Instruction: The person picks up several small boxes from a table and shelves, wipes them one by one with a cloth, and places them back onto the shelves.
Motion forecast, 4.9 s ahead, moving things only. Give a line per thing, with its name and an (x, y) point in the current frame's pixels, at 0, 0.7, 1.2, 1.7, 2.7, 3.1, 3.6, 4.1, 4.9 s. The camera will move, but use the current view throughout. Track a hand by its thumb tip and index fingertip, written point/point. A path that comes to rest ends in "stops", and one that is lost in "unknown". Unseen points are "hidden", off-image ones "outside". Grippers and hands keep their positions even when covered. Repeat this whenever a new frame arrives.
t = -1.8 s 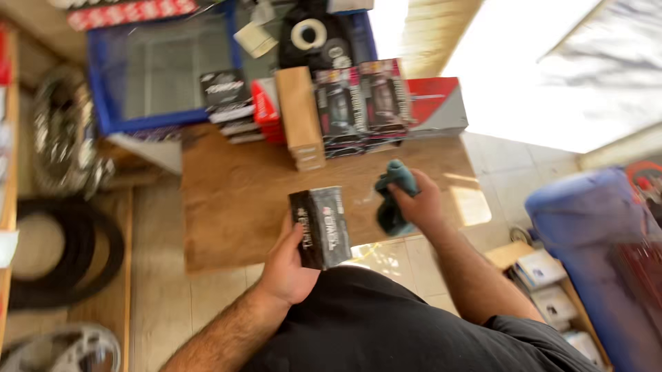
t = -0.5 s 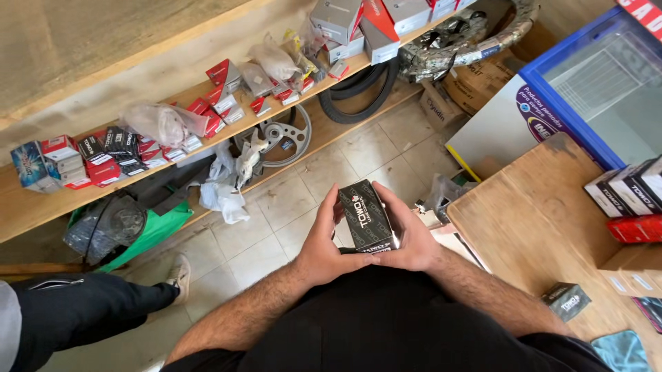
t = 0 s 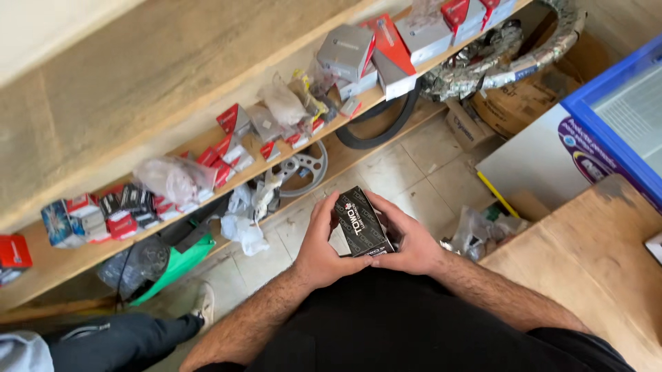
small black oblong TOWO box: (361, 222) outside outside outside outside hidden hidden hidden hidden
left hand: (373, 262)/(339, 192) outside outside outside (371, 136)/(374, 130) (374, 194)/(379, 190) (456, 309)/(465, 304) outside/(568, 371) outside/(644, 371)
right hand: (366, 264)/(368, 192) (416, 59)/(416, 28) (417, 58)/(414, 45) (416, 71)/(413, 60) (423, 189)/(425, 181) (421, 278)/(424, 274) outside outside outside

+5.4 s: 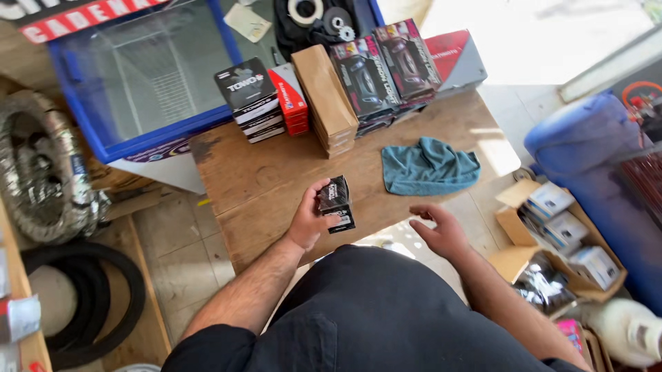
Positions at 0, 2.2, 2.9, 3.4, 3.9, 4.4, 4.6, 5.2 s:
small black oblong TOWO box: (335, 204) hidden (383, 249) (380, 249) (392, 241) (352, 220) (358, 233) (355, 236)
teal cleaning cloth: (429, 167) (404, 301) (412, 244) (406, 216) (405, 249) (459, 200) (440, 218) (426, 234)
left hand: (344, 220)/(328, 182) (347, 240)/(351, 241) (377, 238)/(366, 208) (367, 251)/(351, 205) (375, 240)/(351, 214) (352, 236)/(314, 213) (361, 231)/(336, 213) (350, 249)/(326, 215)
right hand: (411, 221)/(413, 210) (454, 320)/(388, 270) (428, 269)/(416, 227) (419, 242)/(403, 217) (420, 229)/(410, 213) (414, 243)/(435, 226) (402, 278)/(386, 257) (420, 260)/(408, 240)

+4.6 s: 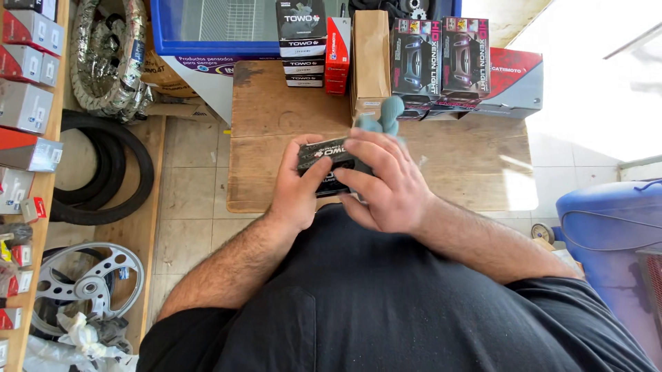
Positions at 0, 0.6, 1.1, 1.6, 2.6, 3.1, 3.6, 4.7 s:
small black oblong TOWO box: (331, 165) (325, 160) (328, 158) (337, 190) (316, 161) (286, 154) (342, 163) (174, 357)
teal cleaning cloth: (381, 122) (366, 140) (399, 156) (384, 148) (362, 151) (371, 138) (422, 177) (382, 153)
left hand: (334, 162)/(320, 141) (313, 164)/(308, 136) (307, 175)/(300, 141) (331, 230)/(334, 150) (296, 155)/(317, 157) (245, 155)/(312, 145) (286, 174)/(342, 158) (242, 340)/(173, 313)
right hand: (339, 191)/(332, 164) (363, 182)/(357, 158) (386, 149)/(410, 137) (359, 185)/(349, 176) (314, 203)/(288, 193) (345, 168)/(332, 166) (422, 159)/(416, 153) (262, 339)/(194, 277)

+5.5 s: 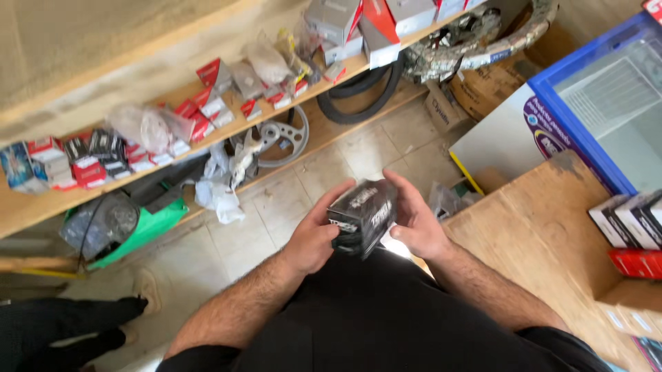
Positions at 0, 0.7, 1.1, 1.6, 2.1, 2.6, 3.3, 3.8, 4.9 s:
small black oblong TOWO box: (363, 216) (389, 25) outside outside outside outside hidden hidden hidden
square black-and-white TOWO box: (649, 215) (649, 215) (649, 215) (649, 215) (649, 215) (649, 215) (649, 215) (649, 215) outside
left hand: (347, 232)/(348, 180) (409, 79)/(337, 22) outside outside outside outside (384, 122)/(389, 126) (442, 265)/(448, 263) outside/(625, 195)
right hand: (389, 242)/(382, 167) (387, 92)/(397, 43) outside outside outside outside (415, 214)/(426, 208) (432, 353)/(443, 347) outside

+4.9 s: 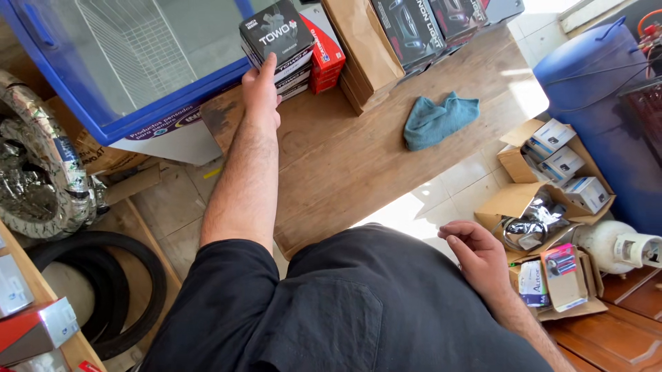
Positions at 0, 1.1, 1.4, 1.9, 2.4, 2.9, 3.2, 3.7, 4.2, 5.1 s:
square black-and-white TOWO box: (277, 37) (315, 153) (336, 164) (379, 133) (390, 120) stops
square black-and-white TOWO box: (293, 76) (293, 76) (293, 76) (293, 76) (293, 76) (284, 59) stops
left hand: (272, 56)/(255, 70) (304, 170)/(296, 175) (330, 178)/(320, 183) (370, 151)/(356, 151) (369, 151)/(353, 144) (279, 74)/(263, 87) (285, 76)/(267, 86) (280, 69)/(267, 87) (285, 69)/(267, 87) (274, 68)/(265, 85)
right hand: (447, 237)/(446, 230) (451, 157)/(448, 150) (435, 156)/(429, 148) (395, 146)/(396, 128) (401, 135)/(409, 108) (350, 145)/(344, 130) (370, 154)/(364, 145) (381, 172)/(374, 163) (390, 181)/(382, 172) (401, 188)/(393, 179)

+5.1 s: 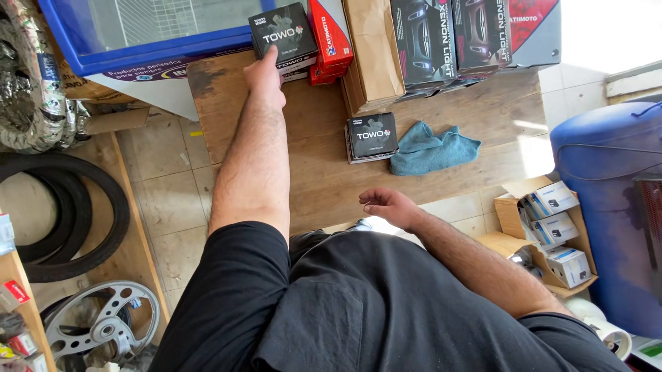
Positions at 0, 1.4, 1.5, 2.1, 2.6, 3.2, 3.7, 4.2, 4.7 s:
teal cleaning cloth: (434, 150) (434, 150) (434, 150) (434, 150) (434, 150) (434, 150) (433, 157) (409, 282) (386, 278)
square black-and-white TOWO box: (282, 37) (317, 160) (317, 160) (317, 160) (317, 160) (317, 160) (317, 160) hidden hidden
square black-and-white TOWO box: (293, 73) (293, 73) (293, 73) (273, 70) (372, 172) (420, 217) (439, 245) (384, 260) (291, 338)
left hand: (274, 46)/(262, 62) (290, 126)/(271, 103) (284, 102)/(265, 64) (272, 99)/(259, 53) (353, 200)/(360, 146) (389, 235)/(374, 204) (416, 280)/(367, 228) (348, 225)/(333, 203) (256, 329)/(267, 272)
right hand: (366, 209)/(362, 197) (346, 194)/(354, 169) (355, 202)/(361, 180) (392, 239)/(393, 226) (385, 176)/(391, 136) (423, 170)/(418, 138) (432, 149)/(434, 137) (386, 367)/(362, 330) (391, 281)/(390, 275)

